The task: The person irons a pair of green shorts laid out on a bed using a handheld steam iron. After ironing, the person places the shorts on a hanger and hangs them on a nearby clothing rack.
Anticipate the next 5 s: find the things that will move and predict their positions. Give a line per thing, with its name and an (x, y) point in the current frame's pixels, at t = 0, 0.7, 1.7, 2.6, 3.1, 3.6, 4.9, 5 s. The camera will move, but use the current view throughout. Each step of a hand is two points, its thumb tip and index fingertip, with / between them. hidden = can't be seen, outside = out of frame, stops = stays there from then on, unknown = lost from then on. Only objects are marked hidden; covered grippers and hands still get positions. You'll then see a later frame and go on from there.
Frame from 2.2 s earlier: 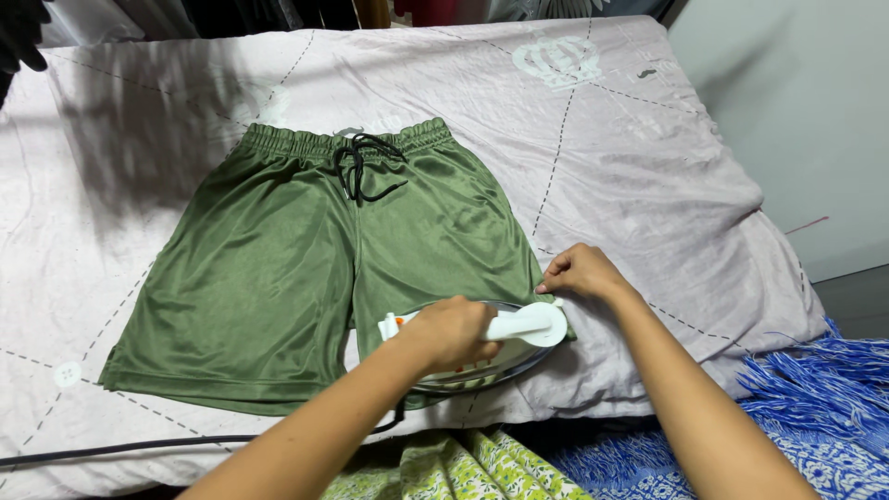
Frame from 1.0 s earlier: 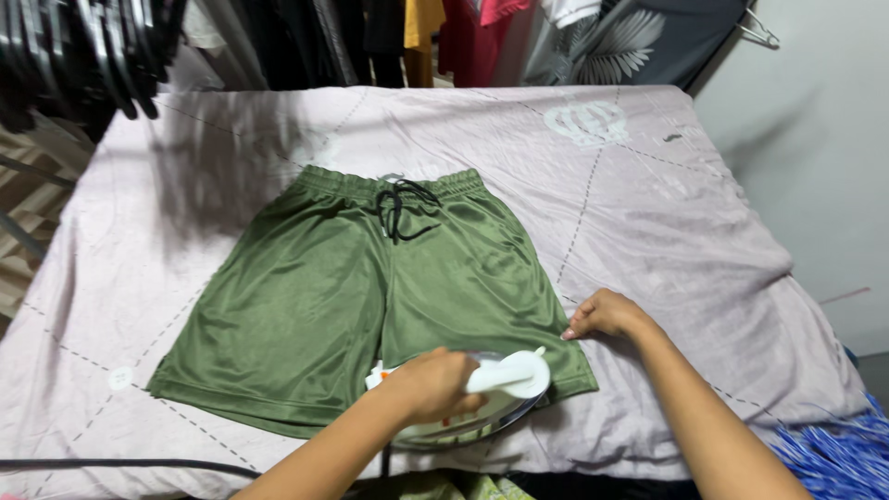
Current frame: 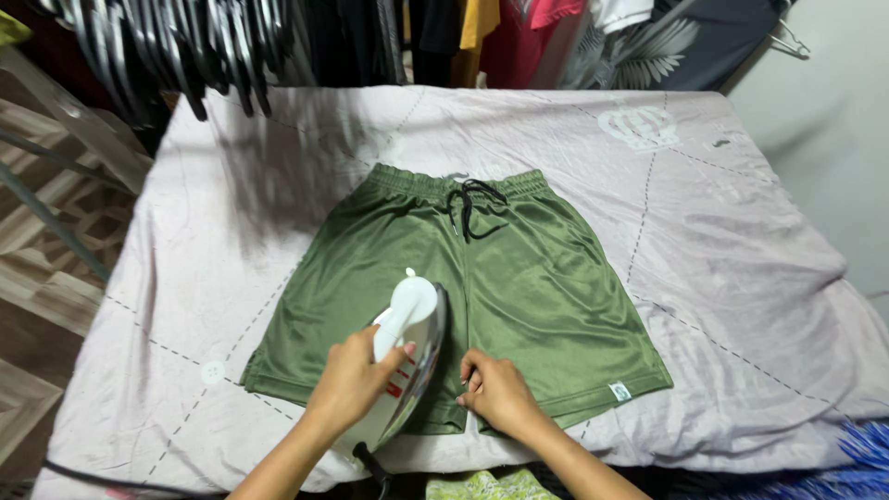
white steam iron: (394, 364) (403, 363) (276, 372) (322, 378) (396, 411) (334, 400) (320, 336) (327, 315)
left hand: (408, 346)/(393, 349) (413, 348)/(398, 350) (257, 380)/(279, 361) (313, 380)/(323, 364) (385, 416)/(398, 405) (319, 404)/(334, 388) (337, 309)/(317, 311) (349, 288)/(326, 292)
right hand: (461, 396)/(467, 378) (465, 401)/(480, 386) (464, 410)/(481, 386) (467, 407)/(483, 390) (476, 385)/(479, 370) (462, 409)/(451, 360) (414, 395)/(400, 299) (413, 395)/(401, 300)

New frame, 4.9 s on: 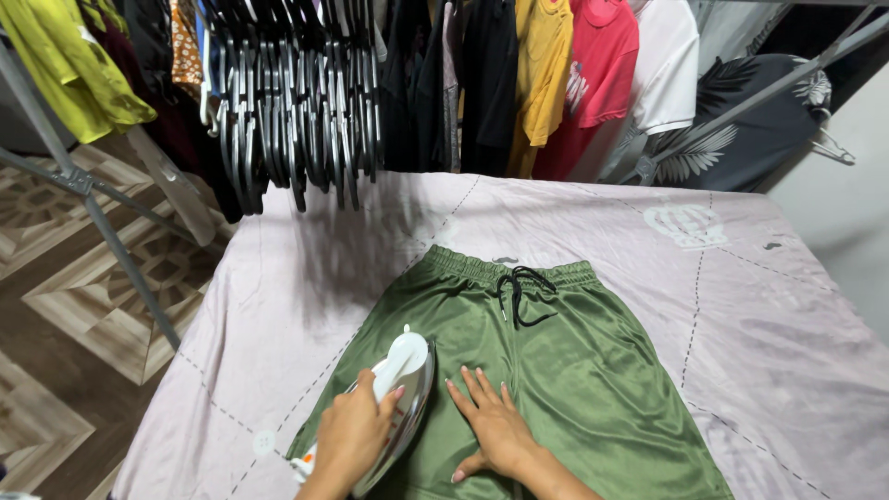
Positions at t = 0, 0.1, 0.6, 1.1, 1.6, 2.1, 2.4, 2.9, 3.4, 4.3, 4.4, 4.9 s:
white steam iron: (378, 414) (385, 392) (400, 353) (394, 347) (406, 352) (422, 330) (433, 350) (449, 334) (456, 409) (456, 433) (454, 434) (483, 376)
left hand: (398, 388)/(376, 387) (409, 368)/(385, 368) (421, 331)/(398, 328) (410, 323)/(388, 325) (418, 323)/(393, 321) (436, 302)/(414, 301) (447, 327)/(427, 325) (464, 305)/(444, 305) (471, 390)/(447, 385) (470, 422)/(446, 409) (464, 427)/(439, 416) (502, 344)/(479, 341)
right hand: (460, 486)/(451, 380) (459, 485)/(451, 380) (457, 481)/(448, 375) (466, 462)/(448, 376) (468, 463)/(451, 376) (479, 412)/(485, 332) (485, 412)/(489, 336) (491, 415)/(504, 341) (513, 432)/(532, 349) (540, 451)/(546, 352) (539, 452)/(546, 351) (544, 404)/(564, 347)

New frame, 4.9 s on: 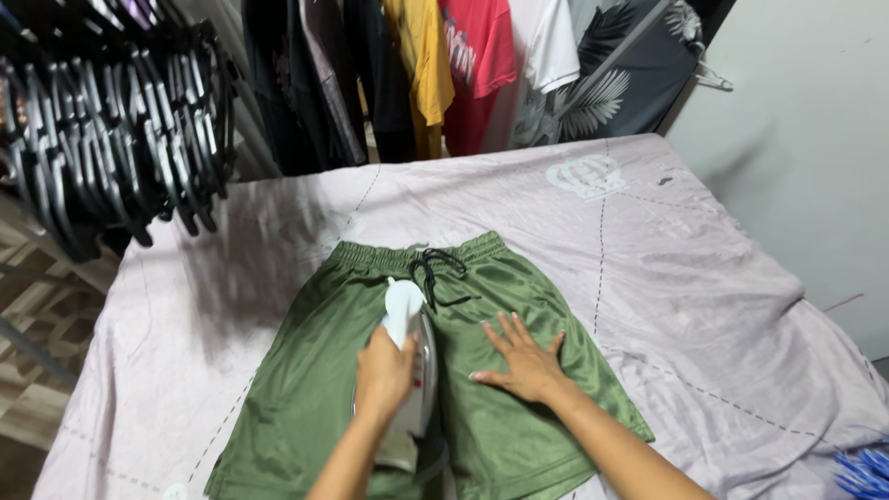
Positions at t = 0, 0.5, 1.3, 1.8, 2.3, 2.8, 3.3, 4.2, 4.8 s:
white steam iron: (400, 369) (469, 397) (496, 361) (492, 319) (508, 300) (534, 337) (552, 350) (559, 407) (548, 415)
left hand: (413, 333)/(393, 335) (484, 384)/(461, 375) (510, 345)/(491, 341) (500, 300)/(487, 297) (519, 280)/(500, 280) (549, 318)/(528, 317) (572, 330)/(547, 327) (582, 392)/(559, 381) (566, 409)/(558, 391)
right hand: (472, 381)/(486, 319) (516, 333)/(532, 285) (527, 296)/(519, 269) (539, 287)/(519, 268) (543, 284)/(540, 261) (544, 284)/(548, 277) (586, 331)/(594, 335) (619, 373)/(628, 381) (639, 407)/(647, 411)

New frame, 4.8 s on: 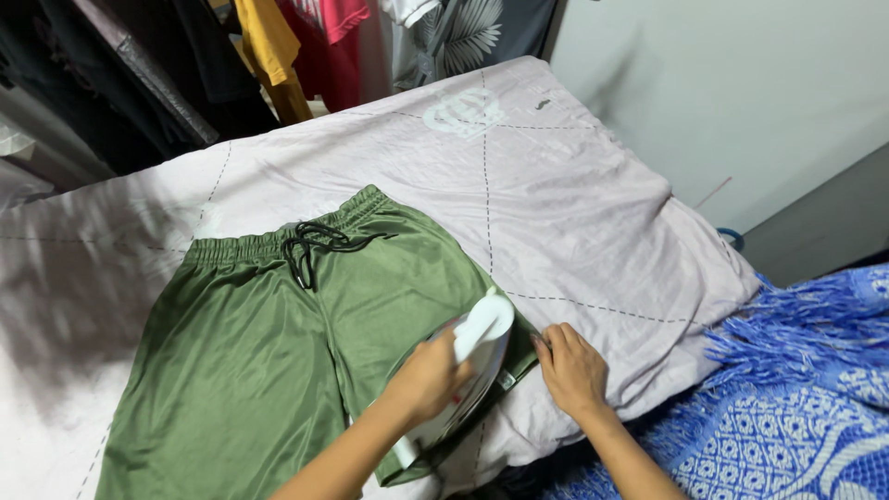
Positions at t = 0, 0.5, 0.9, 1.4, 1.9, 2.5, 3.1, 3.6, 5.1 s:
white steam iron: (450, 375) (462, 367) (424, 402) (391, 347) (363, 353) (362, 296) (307, 380) (210, 382) outside
left hand: (465, 365)/(458, 348) (482, 353)/(472, 343) (437, 389)/(432, 365) (411, 326)/(400, 326) (382, 336)/(365, 338) (374, 278)/(345, 280) (316, 371)/(306, 371) (252, 351)/(241, 350) outside
right hand: (539, 341)/(548, 343) (546, 338)/(554, 339) (548, 342)/(557, 345) (480, 293)/(498, 288) (491, 291)/(502, 288) (470, 279)/(458, 253) (397, 332)/(392, 292) (340, 386)/(317, 340) (334, 388)/(319, 339)

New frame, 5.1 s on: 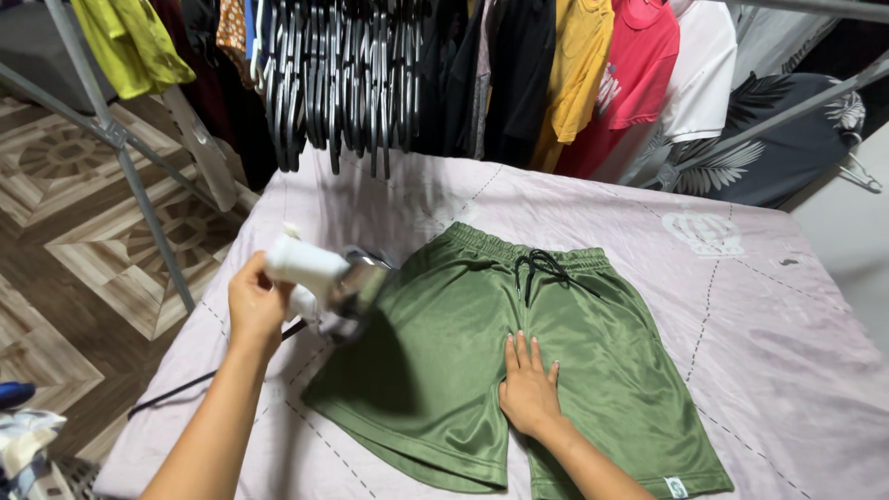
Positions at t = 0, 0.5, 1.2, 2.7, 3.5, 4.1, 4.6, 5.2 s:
white steam iron: (331, 289) (280, 284) (275, 267) stops
green shorts: (517, 361) (517, 361) (508, 355) (573, 365) (616, 141) (513, 349) (518, 343) (518, 343)
left hand: (301, 272)/(297, 263) (264, 298)/(252, 283) (341, 391)/(325, 385) (555, 428)/(528, 409) (563, 47)/(557, 30) (409, 390)/(407, 354) (501, 119)/(484, 83) (406, 85)/(409, 73)
right hand: (509, 384)/(514, 338) (509, 383)/(512, 338) (382, 316)/(362, 286) (646, 412)/(661, 383) (849, 148)/(857, 116) (613, 463)/(602, 460) (543, 286)/(545, 273) (489, 176)/(493, 165)

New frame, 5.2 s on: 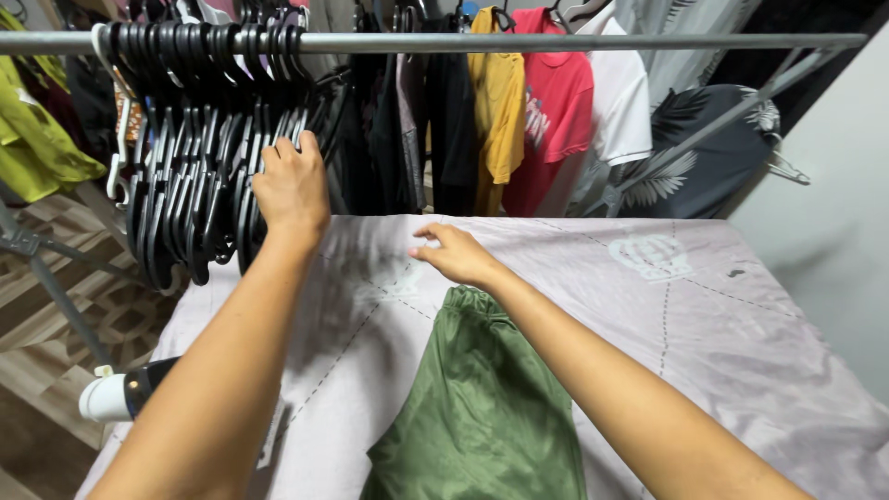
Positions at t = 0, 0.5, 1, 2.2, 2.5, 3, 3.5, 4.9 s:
green shorts: (481, 406) (481, 406) (481, 406) (481, 406) (481, 406) (481, 406) (486, 400) (489, 458)
black plastic hanger: hidden (322, 135) (478, 382) (454, 286) (467, 289) (476, 289) (490, 303) (490, 374)
left hand: (303, 168)/(304, 154) (277, 135)/(280, 122) (392, 453)/(417, 414) (396, 297)/(412, 291) (410, 290)/(427, 287) (421, 292)/(439, 286) (456, 303)/(471, 298) (445, 386)/(459, 376)
right hand: (412, 250)/(417, 232) (447, 306)/(448, 301) (556, 355)/(521, 360) (536, 299)/(525, 297) (492, 276)/(489, 271) (481, 299)/(485, 289) (510, 318)/(512, 296) (518, 380)/(507, 368)

